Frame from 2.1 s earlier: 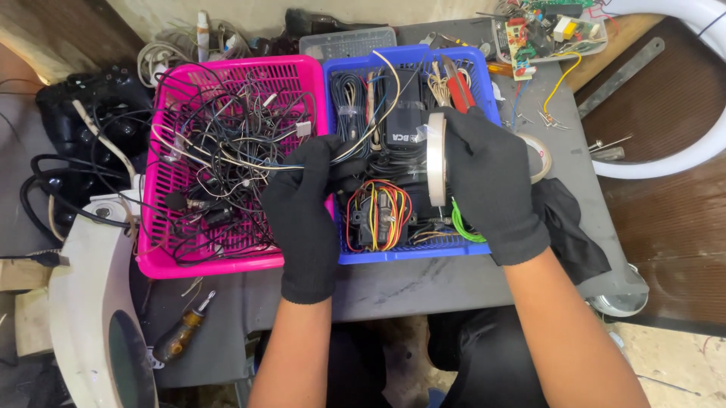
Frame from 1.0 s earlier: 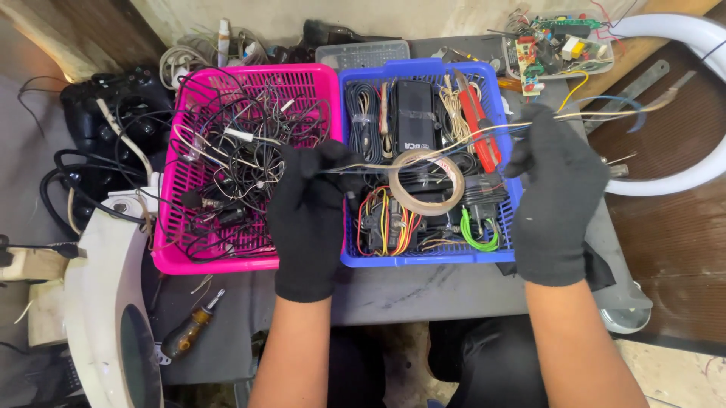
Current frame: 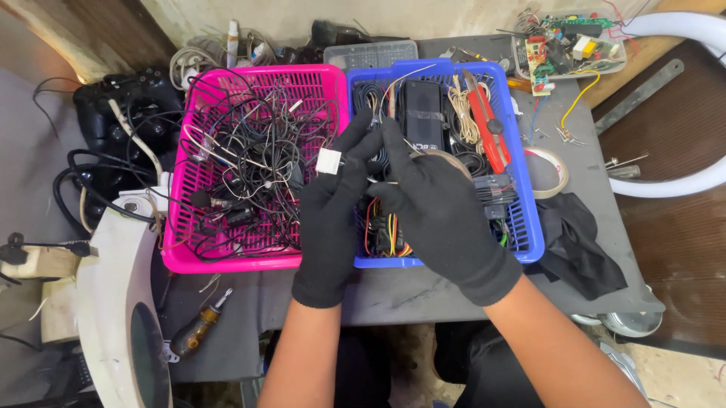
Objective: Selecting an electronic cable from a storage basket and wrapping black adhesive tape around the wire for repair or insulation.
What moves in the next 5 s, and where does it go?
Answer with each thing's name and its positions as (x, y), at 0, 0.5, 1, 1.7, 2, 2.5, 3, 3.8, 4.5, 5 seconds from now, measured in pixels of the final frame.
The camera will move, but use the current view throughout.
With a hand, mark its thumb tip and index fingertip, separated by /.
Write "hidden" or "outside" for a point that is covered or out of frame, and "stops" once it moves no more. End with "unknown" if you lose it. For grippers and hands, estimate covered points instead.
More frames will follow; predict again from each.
thin multi-wire cable with white connector: (372, 181) (385, 174) (397, 165) (372, 177) (374, 192) (398, 182) (418, 177) (429, 175) (431, 179) (405, 163)
left hand: (356, 158)/(383, 134) (358, 157)/(379, 149) (386, 172)/(390, 154) (324, 156)/(346, 159) (330, 155)/(343, 152) (392, 174)/(397, 168) (402, 188)/(410, 176) (413, 199)/(419, 173) (412, 194)/(413, 184) (389, 175)/(392, 195)
right hand: (375, 184)/(388, 129) (389, 180)/(378, 157) (410, 176)/(396, 164) (396, 186)/(373, 168) (387, 192)/(377, 175) (408, 185)/(399, 163) (422, 181)/(420, 160) (419, 173)/(421, 166) (421, 175)/(422, 170) (426, 172)/(424, 157)

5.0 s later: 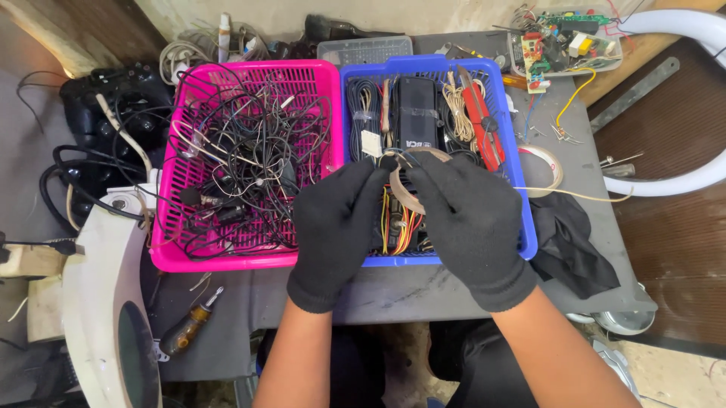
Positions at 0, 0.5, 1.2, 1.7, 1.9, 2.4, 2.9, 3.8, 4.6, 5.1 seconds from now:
thin multi-wire cable with white connector: (399, 159) (390, 162) (376, 168) (377, 164) (373, 163) (383, 166) (385, 162) (363, 169) (370, 172) (352, 176)
left hand: (383, 171)/(385, 191) (386, 170)/(383, 189) (357, 169)/(362, 204) (381, 176)/(372, 212) (376, 170)/(367, 209) (378, 176)/(376, 204) (385, 173)/(372, 210) (351, 168)/(363, 190) (361, 175)/(369, 193) (342, 154)/(371, 157)
right hand: (420, 169)/(418, 153) (400, 177)/(398, 151) (401, 189)/(388, 153) (413, 178)/(391, 150) (405, 181)/(386, 156) (392, 184)/(382, 152) (403, 167)/(396, 140) (386, 190)/(373, 176) (384, 189)/(375, 167) (361, 201)/(359, 175)

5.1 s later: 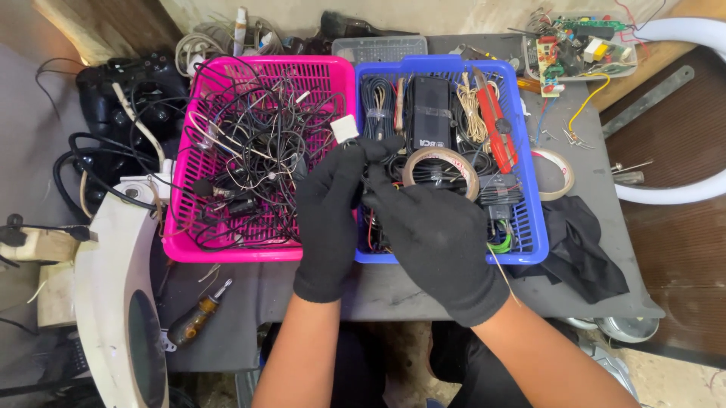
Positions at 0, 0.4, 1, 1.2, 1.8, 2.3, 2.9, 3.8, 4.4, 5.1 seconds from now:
thin multi-wire cable with white connector: (365, 172) (373, 180) (378, 180) (381, 182) (381, 180) (406, 177) (405, 159) (383, 167) (397, 161) (390, 164)
left hand: (357, 150)/(385, 155) (355, 151)/(384, 156) (340, 147)/(367, 159) (357, 152)/(378, 158) (365, 158)/(386, 158) (404, 184)/(381, 210) (389, 167)/(369, 201) (380, 169)/(404, 150) (391, 182)/(402, 159) (371, 167)/(389, 184)
right hand: (373, 198)/(373, 172) (384, 193)/(389, 183) (418, 180)/(416, 175) (415, 177)/(411, 175) (412, 180)/(409, 175) (429, 174)/(422, 169) (430, 173)/(420, 152) (384, 202)/(375, 164) (402, 199)/(398, 168) (411, 207)/(389, 181)

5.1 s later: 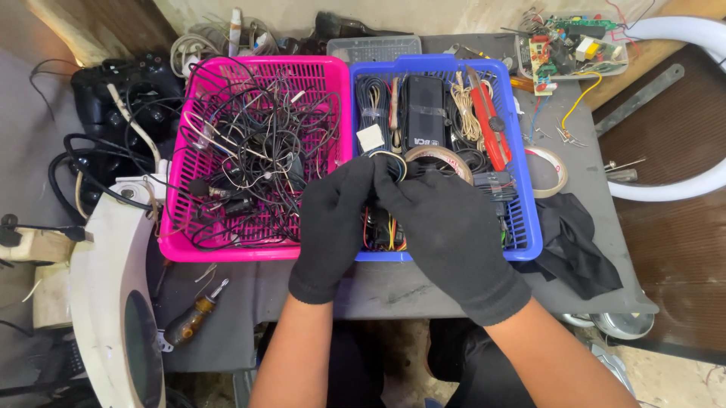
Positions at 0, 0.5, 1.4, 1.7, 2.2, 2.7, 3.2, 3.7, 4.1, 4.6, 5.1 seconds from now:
thin multi-wire cable with white connector: (386, 160) (379, 159) (391, 156) (409, 159) (394, 148) (387, 174) (353, 162) (366, 188) (369, 169) (353, 194) (373, 177)
left hand: (367, 163)/(385, 180) (356, 158)/(363, 188) (372, 158)/(381, 164) (375, 162)/(382, 165) (385, 160)/(392, 148) (362, 151)/(388, 136) (250, 147)/(270, 127) (284, 146)/(295, 131) (346, 158)/(350, 144) (319, 160)/(325, 148) (387, 175)/(378, 158)
right hand: (407, 202)/(385, 176) (393, 183)/(411, 144) (404, 170)/(399, 163) (416, 161)/(417, 151) (410, 166)/(407, 140) (400, 178)/(391, 158) (495, 134)/(489, 123) (508, 132)/(511, 103) (365, 187)/(376, 124) (365, 191)/(383, 130) (378, 177)/(363, 158)

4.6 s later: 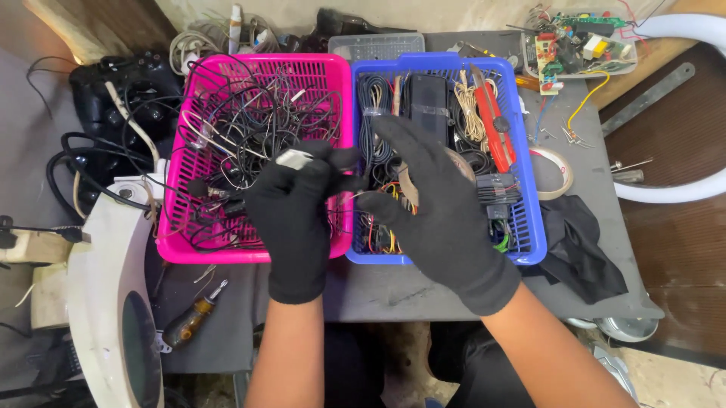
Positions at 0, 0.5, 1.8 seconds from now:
thin multi-wire cable with white connector: (353, 195) (373, 178) (359, 168)
left hand: (318, 161)/(324, 148) (387, 175)/(377, 159) (324, 180)/(341, 193)
right hand: (365, 193)/(383, 130) (378, 177)/(363, 159) (387, 187)/(376, 177)

